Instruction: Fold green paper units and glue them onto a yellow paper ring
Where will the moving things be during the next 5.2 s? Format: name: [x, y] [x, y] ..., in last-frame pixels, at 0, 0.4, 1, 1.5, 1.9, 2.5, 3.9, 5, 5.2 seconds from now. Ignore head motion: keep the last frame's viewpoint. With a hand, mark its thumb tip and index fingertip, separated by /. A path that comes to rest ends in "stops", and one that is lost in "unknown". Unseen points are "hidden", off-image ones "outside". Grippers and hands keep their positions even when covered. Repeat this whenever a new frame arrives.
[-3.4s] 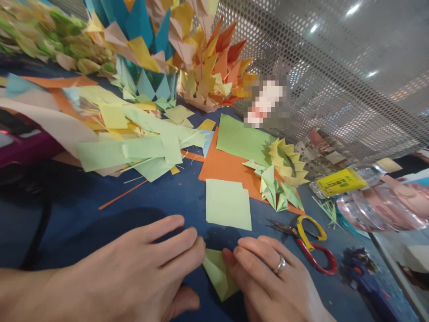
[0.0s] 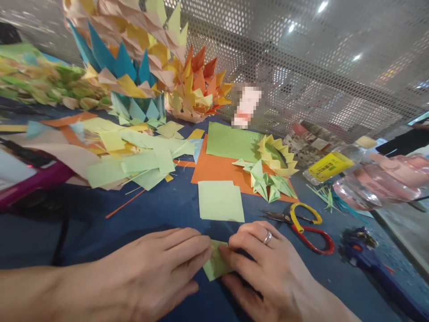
folded light green paper unit: [216, 260] [218, 261] [221, 259] [224, 257] [221, 255] [219, 256] [220, 265] stops
left hand: [193, 287]/[206, 268] [204, 284]/[213, 284] [211, 271]/[199, 280] [216, 256]/[211, 272] [208, 253]/[206, 268] [208, 247]/[218, 259] [203, 290]/[215, 270] outside/[218, 297] [185, 314]/[215, 298]
right hand: [227, 266]/[226, 266] [225, 266]/[234, 273] [230, 270]/[231, 278] [227, 264]/[236, 274] [231, 256]/[238, 271] [232, 255]/[230, 248] [243, 270]/[224, 279] [229, 264]/[229, 280] [230, 265]/[234, 280]

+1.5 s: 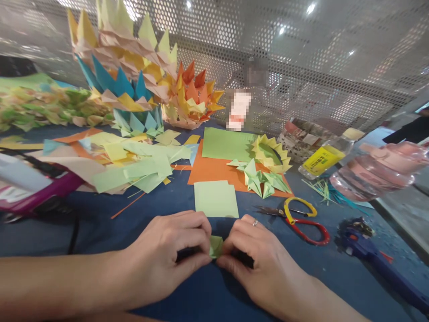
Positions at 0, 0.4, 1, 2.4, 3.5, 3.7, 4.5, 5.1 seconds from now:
folded light green paper unit: [216, 247] [213, 246] [212, 248] [213, 255] stops
left hand: [208, 246]/[204, 260] [201, 244]/[199, 257] [200, 239]/[210, 249] [197, 277]/[209, 261] [184, 308]/[211, 283] [179, 295]/[208, 284] [190, 311]/[209, 280] [188, 298]/[208, 297]
right hand: [220, 253]/[228, 262] [224, 247]/[230, 260] [226, 247]/[223, 240] [233, 257]/[215, 266] [221, 253]/[221, 267] [222, 254]/[226, 267] [221, 253]/[223, 264] [223, 254]/[224, 263]

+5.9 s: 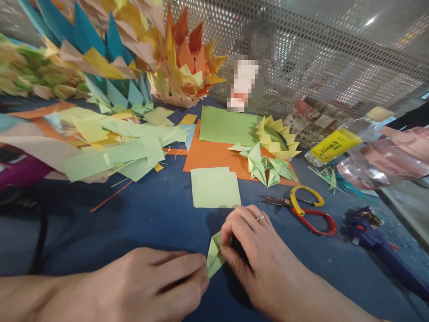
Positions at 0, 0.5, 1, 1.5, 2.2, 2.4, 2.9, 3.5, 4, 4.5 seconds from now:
folded light green paper unit: [214, 257] [223, 258] [222, 256] [224, 266] hidden [240, 245] [265, 163] [252, 153] stops
light green paper square: [214, 187] [214, 187] [214, 187] [214, 187] [214, 187] [214, 187] [214, 187] [218, 188] [195, 223] [191, 197]
right hand: [226, 241]/[228, 250] [226, 237]/[227, 245] [222, 225]/[232, 221] [237, 211]/[236, 217] [234, 232]/[240, 240] [263, 202]/[265, 208] [257, 183]/[252, 187] [225, 191]/[236, 182] [209, 196]/[211, 182] [232, 205]/[209, 190]

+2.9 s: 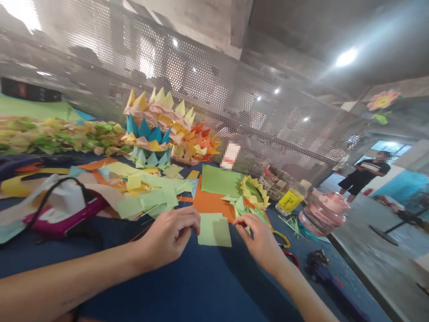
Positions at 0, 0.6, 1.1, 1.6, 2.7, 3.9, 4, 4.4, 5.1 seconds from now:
light green paper square: [213, 229] [214, 228] [204, 248] [204, 229] [207, 236] [203, 243] stops
left hand: [190, 225]/[196, 237] [189, 219]/[196, 223] [208, 234]/[206, 233] [206, 219]/[203, 225] [208, 240]/[208, 239] [201, 253]/[202, 247] [199, 253]/[201, 249] [197, 249]/[199, 246] [200, 253]/[199, 248]
right hand: [239, 223]/[236, 226] [219, 231]/[226, 223] [212, 230]/[212, 222] [225, 237]/[214, 225] [212, 231]/[221, 219] [210, 238]/[216, 252] [209, 239]/[215, 253] [201, 251]/[206, 236] [205, 256]/[207, 226]

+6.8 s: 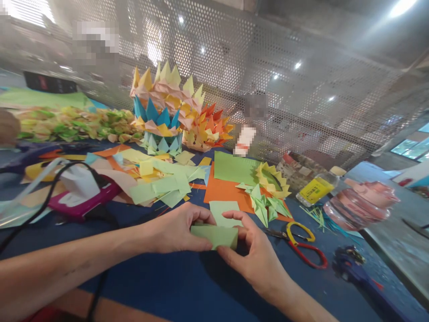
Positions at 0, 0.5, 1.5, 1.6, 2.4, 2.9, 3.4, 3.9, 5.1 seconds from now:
light green paper square: [215, 236] [220, 231] [228, 221] [233, 218] [222, 225] [212, 239] [219, 251] [220, 254] [218, 255]
left hand: [211, 247]/[214, 239] [209, 241]/[212, 234] [206, 229]/[207, 221] [205, 225]/[207, 218] [210, 229]/[212, 220] [209, 230]/[213, 222] [189, 250]/[209, 261] [205, 253]/[207, 268] [215, 262]/[209, 267]
right hand: [218, 248]/[223, 218] [223, 242]/[229, 218] [232, 227]/[240, 208] [234, 224]/[243, 206] [229, 235]/[229, 213] [230, 246]/[214, 245] [235, 249]/[221, 255] [233, 263]/[222, 268] [219, 263]/[225, 268]

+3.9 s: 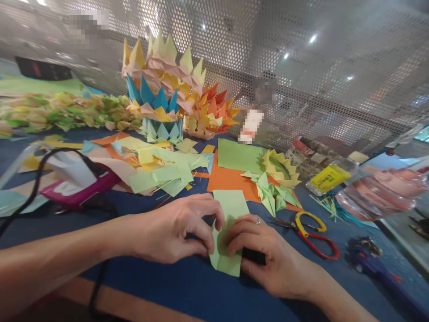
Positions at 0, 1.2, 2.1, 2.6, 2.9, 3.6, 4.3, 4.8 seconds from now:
light green paper square: [226, 246] [224, 246] [222, 237] stops
left hand: [210, 245]/[212, 260] [220, 253]/[213, 258] [217, 287]/[215, 282] [211, 298]/[223, 273] [216, 297]/[220, 277] [205, 284]/[218, 275] [220, 271]/[215, 258] [212, 291]/[221, 280]
right hand: [240, 255]/[228, 260] [225, 254]/[231, 260] [224, 254]/[232, 258] [222, 254]/[232, 252] [223, 255]/[233, 246] [231, 258]/[217, 262] [234, 261]/[218, 266] [234, 259]/[219, 266]

